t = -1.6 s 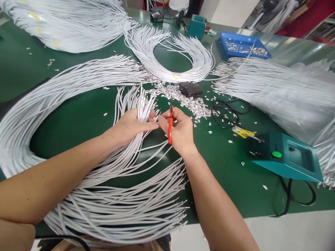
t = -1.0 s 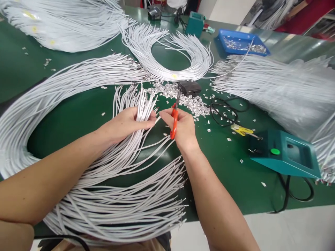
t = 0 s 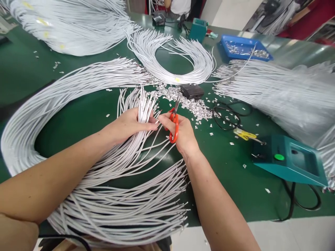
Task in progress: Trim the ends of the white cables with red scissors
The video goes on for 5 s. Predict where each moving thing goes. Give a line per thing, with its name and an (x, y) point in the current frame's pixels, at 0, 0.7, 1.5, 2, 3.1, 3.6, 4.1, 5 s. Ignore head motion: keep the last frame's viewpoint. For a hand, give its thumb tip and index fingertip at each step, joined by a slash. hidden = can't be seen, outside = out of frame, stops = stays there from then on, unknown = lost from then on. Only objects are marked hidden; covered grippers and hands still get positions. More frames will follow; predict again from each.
red-handled scissors: (174, 121) (167, 127) (180, 121) (179, 120) (180, 121) (173, 123) (176, 120) (185, 117)
right hand: (160, 114)/(160, 121) (162, 126)/(169, 133) (162, 117)/(158, 117) (162, 115)/(166, 124) (162, 117)/(161, 117) (159, 119)/(160, 122) (161, 119)/(161, 119) (173, 110)/(171, 113)

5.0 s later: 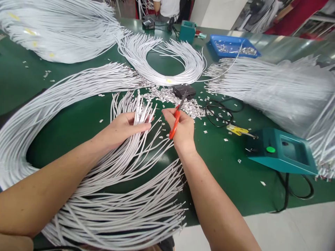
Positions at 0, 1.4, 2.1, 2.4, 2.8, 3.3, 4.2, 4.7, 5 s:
red-handled scissors: (177, 117) (160, 127) (161, 128) (160, 127) (174, 120) (170, 120) (180, 116) (168, 121) (172, 119)
left hand: (151, 126)/(151, 120) (152, 120)/(148, 119) (151, 121)/(144, 119) (152, 122)/(143, 117) (152, 122)/(145, 122) (153, 125)/(144, 123) (151, 124)/(150, 120) (154, 127)/(149, 123) (153, 125)/(151, 111)
right hand: (164, 110)/(163, 114) (153, 126)/(163, 132) (158, 128)/(165, 134) (157, 127)/(163, 134) (157, 117)/(153, 113) (152, 116)/(156, 123) (169, 109)/(166, 110) (150, 116)/(153, 123) (156, 114)/(154, 114)

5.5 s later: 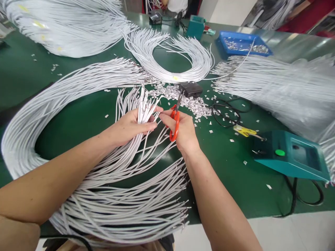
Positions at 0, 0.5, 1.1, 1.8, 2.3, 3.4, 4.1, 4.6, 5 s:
red-handled scissors: (175, 118) (168, 123) (170, 120) (165, 124) (169, 123) (180, 116) (178, 117) (167, 123) (164, 125)
left hand: (158, 124)/(161, 111) (156, 120)/(156, 106) (156, 120)/(154, 106) (157, 120)/(154, 117) (156, 117)/(154, 116) (158, 122)/(149, 117) (161, 123)/(154, 122) (157, 119)/(149, 116) (155, 121)/(149, 116)
right hand: (160, 115)/(160, 118) (166, 122)/(169, 127) (164, 119)/(174, 128) (158, 122)/(167, 130) (160, 120)/(166, 127) (166, 105)/(166, 117) (162, 109)/(163, 116) (160, 120)/(165, 126) (162, 124)/(167, 131)

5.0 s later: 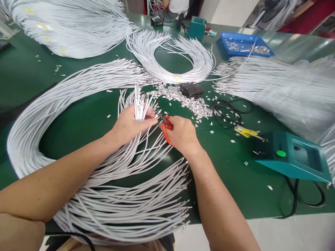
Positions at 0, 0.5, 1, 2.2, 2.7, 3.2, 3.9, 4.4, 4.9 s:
red-handled scissors: (165, 125) (166, 125) (180, 119) (187, 114) (180, 116) (165, 125) (165, 125) (180, 119) (179, 119)
left hand: (157, 121)/(151, 116) (157, 119)/(150, 114) (160, 121)/(152, 121) (158, 114)/(159, 116) (163, 123)/(156, 120) (158, 119)/(149, 114) (157, 119)/(149, 115) (160, 121)/(150, 121) (159, 122)/(149, 120)
right hand: (163, 124)/(169, 131) (164, 123)/(168, 131) (161, 116)/(158, 114) (175, 107)/(173, 110) (162, 110)/(163, 116) (161, 123)/(168, 130) (162, 124)/(167, 131) (160, 118)/(158, 117) (160, 112)/(166, 124)

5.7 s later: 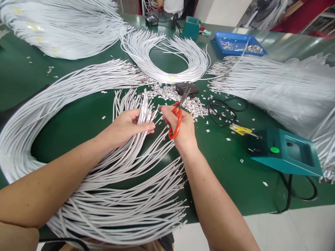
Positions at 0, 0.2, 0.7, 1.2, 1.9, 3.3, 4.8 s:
red-handled scissors: (177, 114) (176, 116) (171, 118) (163, 121) (161, 123) (183, 115) (163, 120)
bunch of white cables: (137, 141) (137, 141) (136, 142) (131, 138) (133, 141) (133, 139) (131, 139)
left hand: (157, 126)/(153, 120) (158, 125)/(153, 122) (158, 123)/(145, 122) (156, 117)/(153, 112) (154, 119)/(151, 115) (154, 119)/(156, 106) (154, 121)/(152, 105)
right hand: (163, 107)/(160, 113) (158, 110)/(159, 114) (154, 111)/(155, 119) (156, 120)/(162, 125) (161, 121)/(162, 125) (170, 104)/(169, 115) (164, 117)/(166, 122)

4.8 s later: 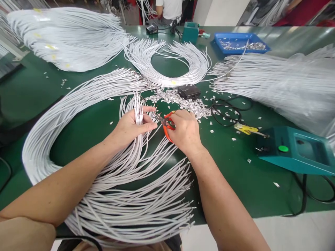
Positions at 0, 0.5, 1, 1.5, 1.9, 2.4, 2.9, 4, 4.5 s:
red-handled scissors: (167, 123) (168, 123) (177, 123) (180, 119) (177, 120) (177, 121) (170, 123) (166, 127) (175, 121)
bunch of white cables: (137, 142) (137, 143) (137, 142) (141, 143) (144, 144) (140, 142) stops
left hand: (158, 124)/(155, 110) (158, 124)/(152, 120) (156, 119)/(155, 113) (159, 126)/(160, 120) (160, 130)/(158, 121) (159, 124)/(149, 125) (158, 124)/(149, 120) (155, 122)/(146, 120) (157, 125)/(149, 123)
right hand: (167, 121)/(169, 125) (170, 120)/(171, 125) (164, 117)/(168, 122) (166, 113)/(167, 116) (163, 114)/(162, 116) (163, 118)/(160, 116) (159, 120)/(167, 126) (163, 126)/(169, 133) (160, 119)/(160, 118)

